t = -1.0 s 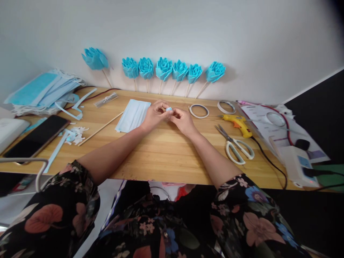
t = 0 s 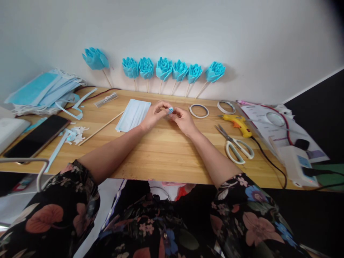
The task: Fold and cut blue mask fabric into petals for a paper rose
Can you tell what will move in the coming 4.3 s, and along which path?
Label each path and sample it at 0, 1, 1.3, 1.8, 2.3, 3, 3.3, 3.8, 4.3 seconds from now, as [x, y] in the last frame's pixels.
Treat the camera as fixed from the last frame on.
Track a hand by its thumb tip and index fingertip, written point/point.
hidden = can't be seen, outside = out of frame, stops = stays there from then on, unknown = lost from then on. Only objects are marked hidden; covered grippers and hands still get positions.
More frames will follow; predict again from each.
left hand: [172, 109]/[170, 110] [167, 102]/[166, 106] [168, 104]/[167, 106] [171, 109]/[168, 109] [171, 110]/[168, 110] [169, 107]/[164, 108] [167, 104]/[165, 104] [171, 111]/[167, 110] [169, 112]/[166, 111]
right hand: [166, 113]/[165, 112] [167, 114]/[165, 111] [168, 111]/[167, 109] [171, 109]/[172, 107] [170, 110]/[170, 105] [166, 115]/[166, 108] [169, 111]/[170, 105] [168, 111]/[170, 104] [166, 113]/[168, 106]

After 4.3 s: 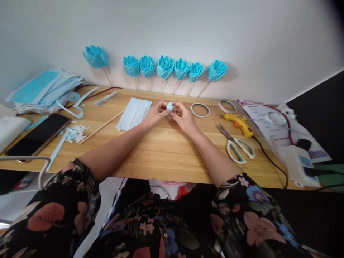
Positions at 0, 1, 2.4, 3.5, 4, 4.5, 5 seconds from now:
left hand: [170, 111]/[167, 110] [170, 109]/[167, 108] [171, 108]/[168, 108] [171, 105]/[168, 109] [171, 104]/[168, 110] [173, 109]/[170, 109] [171, 106]/[167, 110]

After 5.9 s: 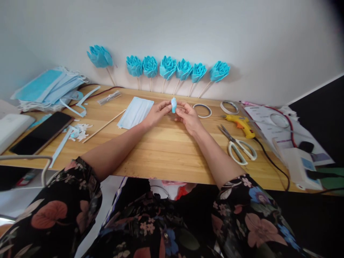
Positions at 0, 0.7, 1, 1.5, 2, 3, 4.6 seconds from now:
left hand: [176, 106]/[175, 106] [175, 109]/[172, 110] [173, 104]/[168, 108] [176, 105]/[169, 108] [174, 101]/[168, 108] [174, 108]/[171, 100] [173, 105]/[175, 98]
right hand: [174, 107]/[174, 103] [174, 110]/[172, 102] [174, 111]/[171, 103] [172, 110]/[170, 106] [171, 110]/[171, 106] [177, 106]/[175, 109] [186, 99]/[184, 105]

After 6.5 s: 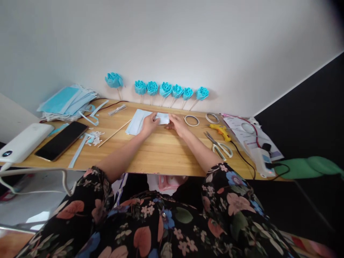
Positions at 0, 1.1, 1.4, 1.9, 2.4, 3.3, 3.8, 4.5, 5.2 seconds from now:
small piece of blue mask fabric: [163, 118] [165, 119] [168, 117] [167, 123] [167, 120] [164, 127] [163, 125] [161, 122] [166, 121]
right hand: [168, 114]/[167, 119] [168, 121]/[169, 122] [170, 120]/[172, 121] [167, 122]/[169, 125] [170, 121]/[171, 121] [167, 123]/[166, 128] [167, 123]/[166, 128] [168, 121]/[164, 127] [169, 121]/[169, 126]

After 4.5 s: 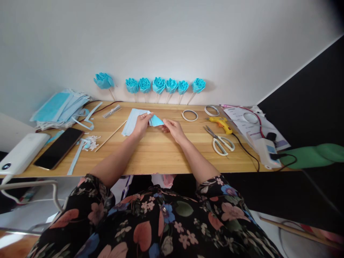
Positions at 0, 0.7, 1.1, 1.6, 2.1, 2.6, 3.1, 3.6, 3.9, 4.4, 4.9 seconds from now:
left hand: [155, 113]/[152, 120] [154, 115]/[156, 118] [155, 117]/[157, 122] [149, 112]/[150, 104] [139, 111]/[138, 100] [152, 109]/[155, 112] [165, 119]/[160, 121] [162, 119]/[156, 123] stops
right hand: [163, 119]/[160, 125] [164, 119]/[166, 123] [165, 118]/[167, 123] [163, 124]/[163, 125] [161, 126]/[162, 126] [164, 121]/[165, 120] [162, 121]/[165, 122] [160, 123]/[163, 127] stops

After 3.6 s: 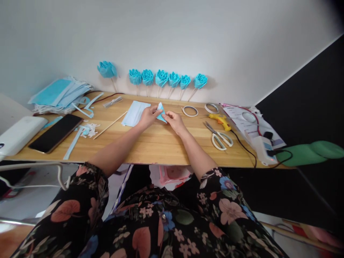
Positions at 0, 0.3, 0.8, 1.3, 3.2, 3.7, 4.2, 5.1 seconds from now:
small piece of blue mask fabric: [161, 113] [161, 113] [162, 113] [160, 113] [171, 107] [168, 108] [172, 108] [162, 113]
wooden skewer: [111, 125] [111, 125] [111, 125] [111, 125] [110, 123] [111, 116] stops
left hand: [163, 110]/[157, 115] [162, 110]/[158, 115] [163, 109]/[160, 114] [164, 108]/[158, 113] [121, 115]/[122, 108] [121, 107]/[123, 102] [151, 98]/[153, 93] [164, 109]/[158, 114]
right hand: [161, 114]/[164, 119] [162, 114]/[164, 119] [162, 114]/[164, 119] [161, 115]/[165, 120] [172, 108]/[174, 111] [171, 109]/[171, 113] [172, 110]/[170, 113] [165, 113]/[165, 117]

